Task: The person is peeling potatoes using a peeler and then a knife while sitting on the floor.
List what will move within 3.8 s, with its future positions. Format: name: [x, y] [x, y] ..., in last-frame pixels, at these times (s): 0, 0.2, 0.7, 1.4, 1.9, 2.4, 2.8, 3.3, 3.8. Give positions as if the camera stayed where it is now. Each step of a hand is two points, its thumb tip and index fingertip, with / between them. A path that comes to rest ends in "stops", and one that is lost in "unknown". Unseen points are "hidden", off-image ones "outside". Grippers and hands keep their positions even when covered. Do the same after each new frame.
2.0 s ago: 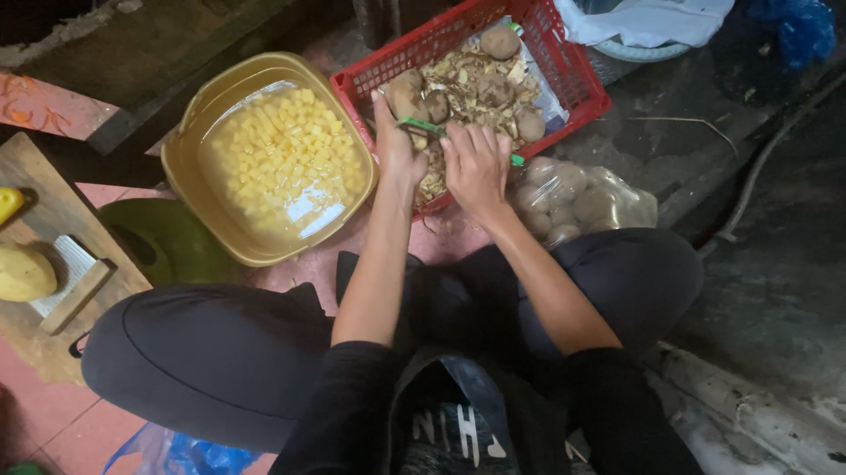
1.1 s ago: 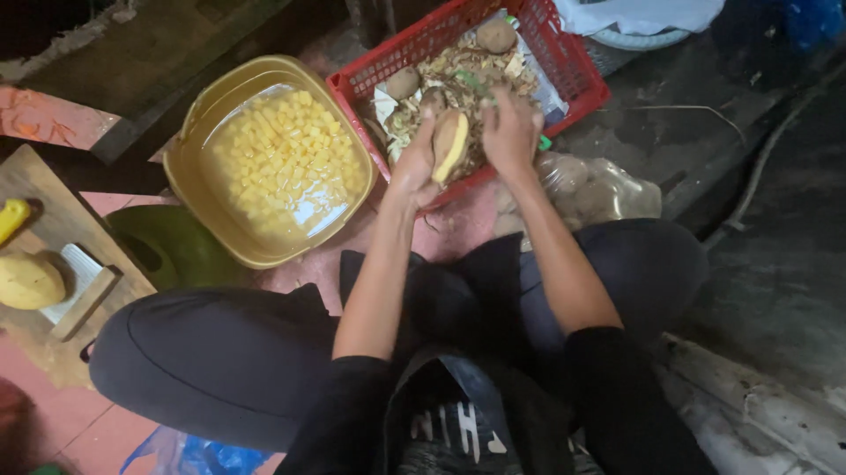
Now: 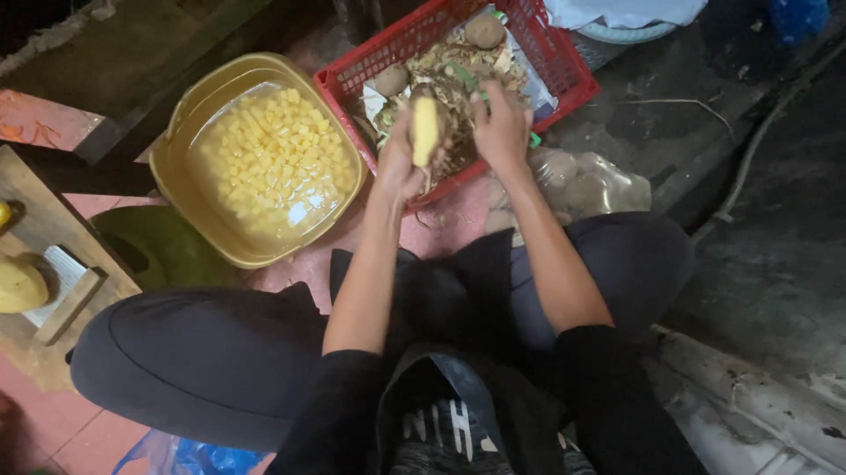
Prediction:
green vegetable peeler: [484, 99] [457, 112] [438, 116] [437, 119] [464, 107] [479, 95] [465, 107] [431, 126] [434, 121]
large oblong potato: [427, 127] [393, 110] [402, 110] [407, 111] [401, 107] [411, 111] [387, 104] [392, 104] [397, 114]
left hand: [401, 101]/[437, 114] [357, 86]/[397, 84] [372, 86]/[404, 93] [381, 84]/[420, 98] [373, 83]/[412, 93] [383, 89]/[421, 109] [346, 82]/[397, 76] [364, 78]/[396, 76] [376, 80]/[408, 86]
right hand: [473, 100]/[478, 90] [455, 112]/[461, 100] [437, 123]/[439, 110] [438, 123]/[441, 108] [461, 113]/[468, 98] [473, 98]/[478, 89] [461, 109]/[470, 96] [428, 133]/[433, 115] [433, 125]/[437, 110]

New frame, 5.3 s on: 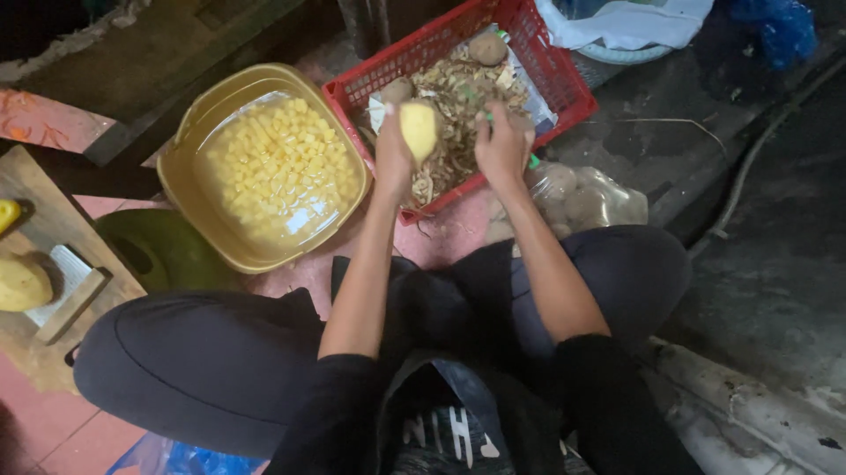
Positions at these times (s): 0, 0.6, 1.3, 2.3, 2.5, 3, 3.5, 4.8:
green vegetable peeler: [489, 115] [431, 139] [433, 135] [467, 122] [476, 111] [472, 115] [452, 129] [472, 118]
large oblong potato: [418, 131] [393, 125] [395, 117] [412, 124] [407, 134] [409, 129] [415, 138] [415, 133]
left hand: [385, 102]/[423, 111] [369, 101]/[404, 106] [368, 98]/[405, 99] [383, 105]/[419, 119] [379, 105]/[415, 121] [378, 103]/[407, 121] [385, 108]/[401, 119] [391, 112]/[405, 115]
right hand: [477, 120]/[482, 107] [428, 144]/[432, 131] [434, 140]/[438, 126] [466, 120]/[472, 109] [467, 118]/[473, 107] [470, 121]/[476, 108] [455, 133]/[460, 119] [464, 122]/[467, 112]

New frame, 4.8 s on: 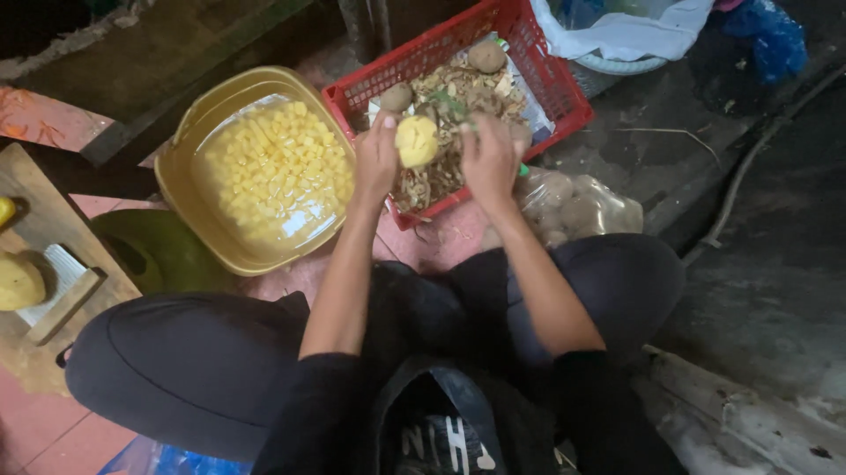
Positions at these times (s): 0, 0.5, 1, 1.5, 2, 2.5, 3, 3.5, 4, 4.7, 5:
green vegetable peeler: [471, 125] [448, 135] [472, 124] [458, 130] [474, 123] [467, 128] [480, 124] [455, 128] [428, 151] [445, 137] [482, 117]
large oblong potato: [415, 140] [413, 139] [400, 140] [404, 139] [421, 146] [426, 130] [414, 125] [389, 120] [387, 125] [409, 149] [391, 130]
left hand: [391, 119]/[405, 122] [382, 116]/[402, 124] [368, 121]/[390, 130] [375, 119]/[396, 127] [393, 122]/[405, 134] [450, 143]/[409, 112] [402, 115]/[410, 109] [349, 99]/[396, 93] [357, 101]/[391, 105] [390, 122]/[421, 139] [368, 108]/[402, 116]
right hand: [463, 129]/[466, 120] [455, 136]/[462, 126] [462, 131]/[468, 122] [453, 137]/[456, 128] [463, 127]/[468, 117] [441, 137]/[469, 119] [463, 122]/[479, 111] [457, 135]/[462, 125] [429, 159]/[431, 145] [446, 142]/[449, 130] [476, 124]/[482, 117]

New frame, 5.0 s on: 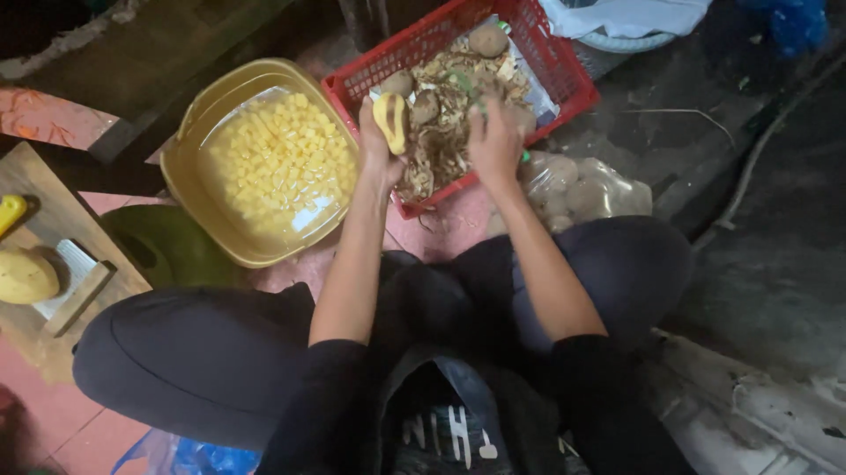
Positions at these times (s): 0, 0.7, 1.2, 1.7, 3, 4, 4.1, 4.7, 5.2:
green vegetable peeler: [481, 106] [448, 120] [431, 138] [471, 104] [421, 145] [440, 132] [458, 130] [425, 136] [419, 146]
large oblong potato: [390, 121] [413, 139] [400, 132] [399, 128] [375, 121] [409, 144] [404, 146] [389, 134] [390, 133]
left hand: [366, 99]/[400, 107] [394, 115]/[425, 118] [377, 109]/[409, 111] [378, 106]/[411, 114] [348, 101]/[372, 104] [388, 124]/[407, 126] [385, 123]/[408, 124] [363, 112]/[394, 113] [361, 118]/[394, 118]
right hand: [475, 113]/[482, 106] [447, 127]/[449, 115] [428, 143]/[430, 132] [465, 113]/[470, 105] [421, 151]/[424, 138] [436, 134]/[439, 124] [458, 135]/[459, 126] [424, 142]/[426, 132] [421, 148]/[424, 136]

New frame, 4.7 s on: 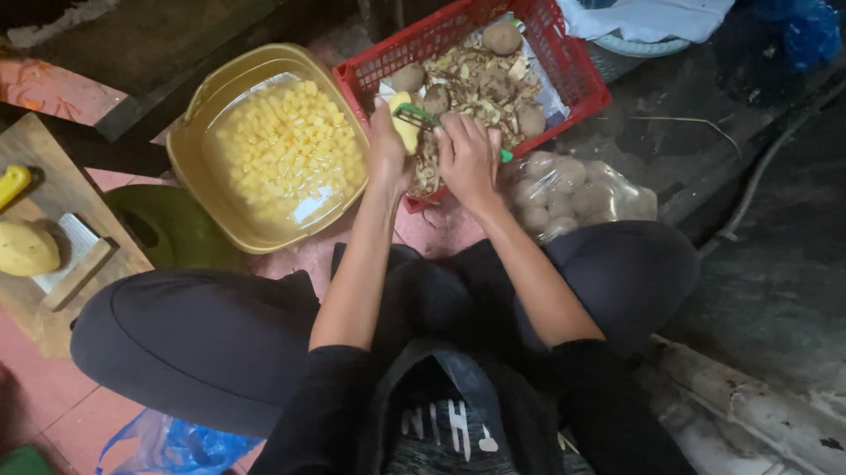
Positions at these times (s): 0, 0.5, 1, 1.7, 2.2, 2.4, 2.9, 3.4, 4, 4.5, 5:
green vegetable peeler: [442, 125] [435, 135] [450, 126] [452, 120] [464, 113] [475, 107] [493, 100] [429, 135] [488, 105] [483, 109] [432, 143]
large oblong potato: [404, 121] [406, 121] [418, 135] [410, 124] [413, 123] [400, 121] [390, 112] [399, 110] [407, 104] [430, 133] [387, 113]
left hand: [380, 98]/[411, 101] [377, 105]/[410, 106] [396, 116]/[424, 117] [382, 107]/[416, 108] [395, 118]/[402, 106] [385, 121]/[389, 106] [354, 92]/[389, 86] [364, 94]/[390, 94] [381, 86]/[413, 83] [399, 102]/[440, 111] [352, 102]/[385, 93]
right hand: [440, 131]/[443, 121] [437, 138]/[441, 125] [450, 128]/[453, 118] [454, 124]/[459, 112] [466, 120]/[471, 108] [469, 116]/[476, 103] [489, 107]/[490, 106] [430, 141]/[434, 129] [477, 111]/[484, 102] [476, 112]/[480, 101] [429, 145]/[432, 130]

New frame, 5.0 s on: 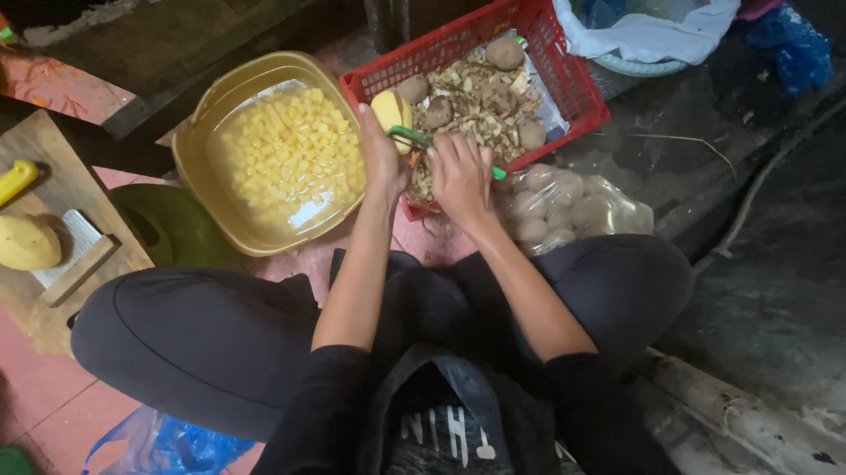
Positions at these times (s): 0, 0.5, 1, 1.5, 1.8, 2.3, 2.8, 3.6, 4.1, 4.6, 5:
green vegetable peeler: [438, 148] [482, 119] [488, 121] [491, 117] [459, 125] [504, 110] [502, 123] [568, 98] [538, 82] [469, 136] [465, 127]
large oblong potato: [393, 119] [421, 131] [434, 148] [400, 117] [412, 124] [339, 153] [273, 129] [300, 111] stops
small brown potato: [438, 113] [438, 113] [438, 113] [438, 113] [438, 113] [438, 113] [438, 113] [421, 122] [443, 107] [429, 128] [440, 127]
left hand: [361, 107]/[392, 99] [392, 112]/[423, 110] [409, 122]/[427, 129] [364, 98]/[413, 104] [381, 102]/[425, 113] [310, 137]/[345, 141] [299, 129]/[290, 131] [432, 112]/[420, 109] [432, 93]/[436, 88] [402, 103]/[429, 97] [421, 100]/[439, 108]
right hand: [434, 150]/[438, 136] [473, 124]/[478, 113] [481, 124]/[485, 112] [483, 120]/[490, 112] [460, 131]/[465, 120] [497, 112]/[506, 101] [493, 124]/[499, 113] [558, 94]/[567, 90] [533, 90]/[542, 77] [467, 139]/[469, 121] [462, 133]/[466, 120]

